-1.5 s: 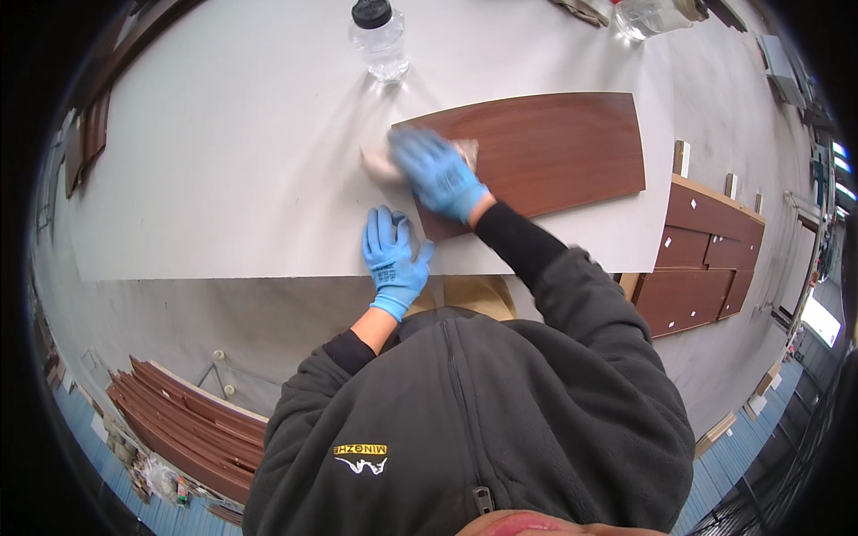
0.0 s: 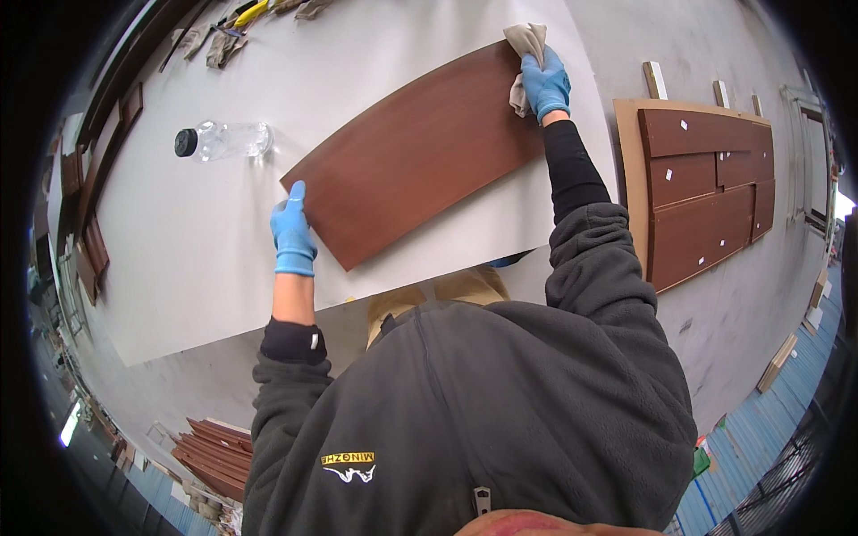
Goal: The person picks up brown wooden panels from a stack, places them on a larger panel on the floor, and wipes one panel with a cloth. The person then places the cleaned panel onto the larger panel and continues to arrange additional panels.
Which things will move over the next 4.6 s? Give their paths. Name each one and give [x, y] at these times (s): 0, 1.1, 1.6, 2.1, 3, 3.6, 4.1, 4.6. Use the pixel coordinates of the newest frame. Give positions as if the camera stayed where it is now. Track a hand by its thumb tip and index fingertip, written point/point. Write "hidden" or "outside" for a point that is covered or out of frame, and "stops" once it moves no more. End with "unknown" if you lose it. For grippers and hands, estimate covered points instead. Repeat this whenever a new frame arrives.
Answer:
small brown wooden panel: [416, 150] [471, 249] [466, 238] [450, 255] [464, 252] [468, 248] [463, 240] [415, 238]
beige wiping cloth: [526, 60] [656, 196] [385, 258] [382, 301] [612, 205] [534, 161] [550, 67] [485, 17]
left hand: [298, 179]/[300, 198] [385, 302]/[394, 290] [386, 290]/[393, 279] [329, 303]/[386, 276] [378, 292]/[390, 282] [377, 295]/[387, 288] [433, 306]/[431, 293] [372, 288]/[373, 289]
right hand: [526, 54]/[530, 49] [657, 198]/[658, 190] [389, 274]/[372, 259] [399, 312]/[376, 305] [604, 219]/[620, 204] [535, 172]/[534, 155] [533, 67]/[548, 56] [478, 29]/[489, 14]

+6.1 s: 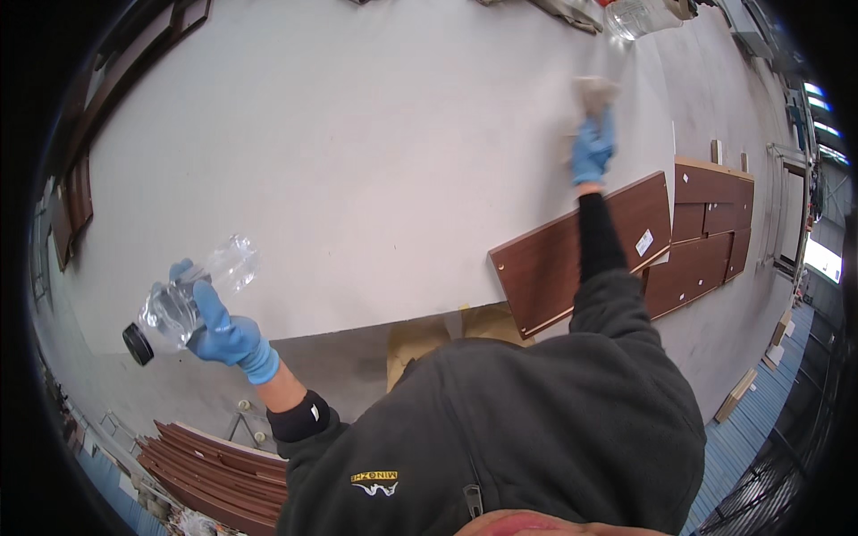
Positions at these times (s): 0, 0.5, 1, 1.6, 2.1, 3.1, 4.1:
beige wiping cloth: [593, 105] [343, 388] [601, 123] [271, 296] [243, 56] [395, 249] [701, 171]
clear plastic bottle with black cap: [190, 300] [204, 267] [196, 284] [168, 367] [209, 421] [194, 199] [313, 41]
left hand: [198, 292]/[178, 275] [218, 249]/[182, 238] [217, 262]/[174, 256] [174, 365]/[148, 352] [206, 420]/[195, 416] [211, 185]/[200, 184] [430, 279]/[435, 283]
right hand: [583, 118]/[593, 98] [341, 374]/[320, 373] [595, 125]/[611, 114] [303, 286]/[275, 278] [255, 55]/[253, 40] [411, 226]/[393, 216] [685, 157]/[683, 141]

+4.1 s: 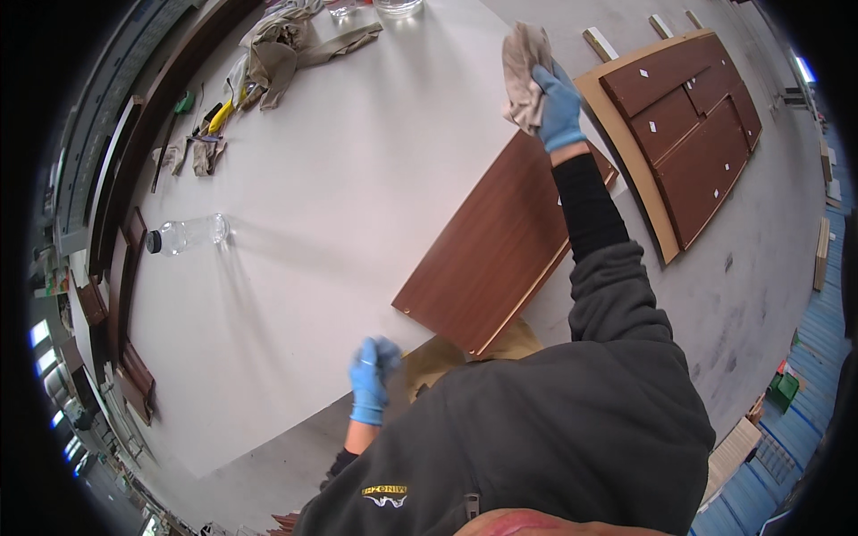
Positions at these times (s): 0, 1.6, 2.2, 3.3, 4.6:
small brown wooden panel: [499, 241] [559, 286] [764, 317] [782, 287] [790, 198]
beige wiping cloth: [526, 78] [513, 97] hidden hidden hidden
left hand: [366, 341]/[381, 339] [515, 377]/[504, 349] [700, 287]/[698, 273] [781, 288]/[782, 282] [786, 199]/[783, 200]
right hand: [536, 69]/[530, 53] [581, 278]/[563, 269] [755, 334]/[748, 322] [768, 331]/[760, 321] [792, 224]/[789, 225]

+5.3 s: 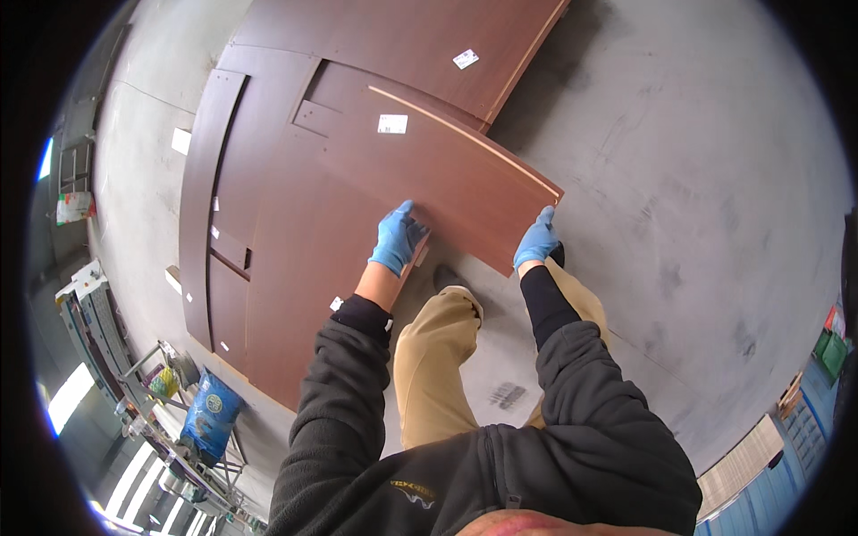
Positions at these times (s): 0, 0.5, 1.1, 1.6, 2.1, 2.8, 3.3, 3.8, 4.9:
small brown wooden panel: [440, 177] [430, 145] [414, 134] [401, 130] stops
left hand: [409, 201]/[411, 205] [405, 170]/[407, 175] [408, 163]/[380, 145] [398, 159]/[369, 142] stops
right hand: [551, 205]/[532, 224] [516, 165]/[500, 175] [485, 153]/[487, 159] [466, 152]/[477, 155] [463, 150]/[476, 155] [466, 150]/[473, 159] [467, 149]/[474, 157] [449, 188]/[453, 200] [450, 192]/[449, 204]

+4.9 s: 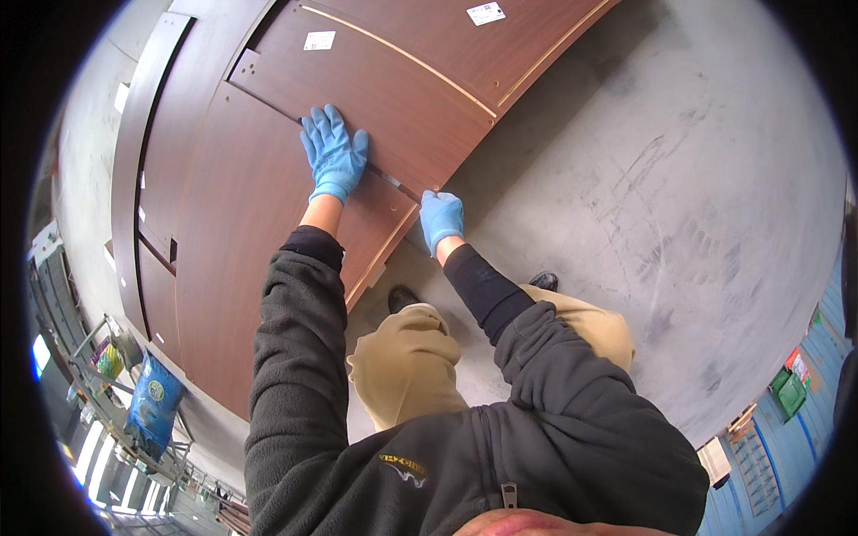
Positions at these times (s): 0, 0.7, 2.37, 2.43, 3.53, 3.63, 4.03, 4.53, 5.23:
small brown wooden panel: [373, 98] [371, 105] [351, 84] stops
right hand: [429, 190]/[424, 206] [494, 130]/[502, 153] [538, 400]/[543, 397] [531, 415]/[538, 412] outside/[346, 523] outside/[338, 520] [284, 511]/[286, 500] [265, 527]/[264, 519] [221, 497]/[224, 492]

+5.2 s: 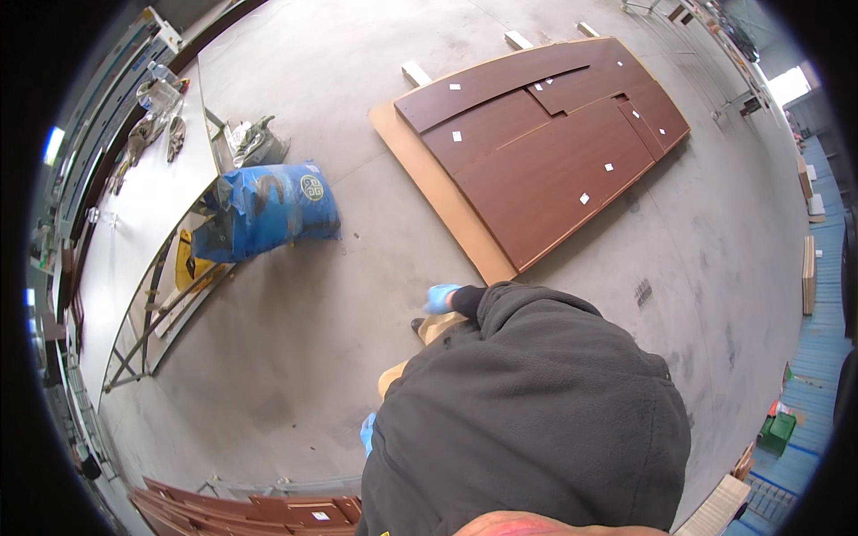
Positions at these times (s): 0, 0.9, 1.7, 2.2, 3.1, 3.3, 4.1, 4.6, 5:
left hand: [365, 412]/[368, 412] [160, 277]/[149, 273] [151, 281]/[140, 273] [151, 275]/[141, 268] [147, 389]/[154, 392] [158, 411]/[167, 415] [149, 427]/[157, 428] [158, 446]/[166, 447] [137, 463]/[143, 465]
right hand: [427, 308]/[434, 305] [282, 249]/[297, 248] [187, 210]/[198, 185] [201, 203]/[209, 177] [133, 310]/[130, 294] [135, 309]/[133, 292] [117, 378]/[115, 375] [123, 408]/[123, 405] [123, 422]/[125, 416]

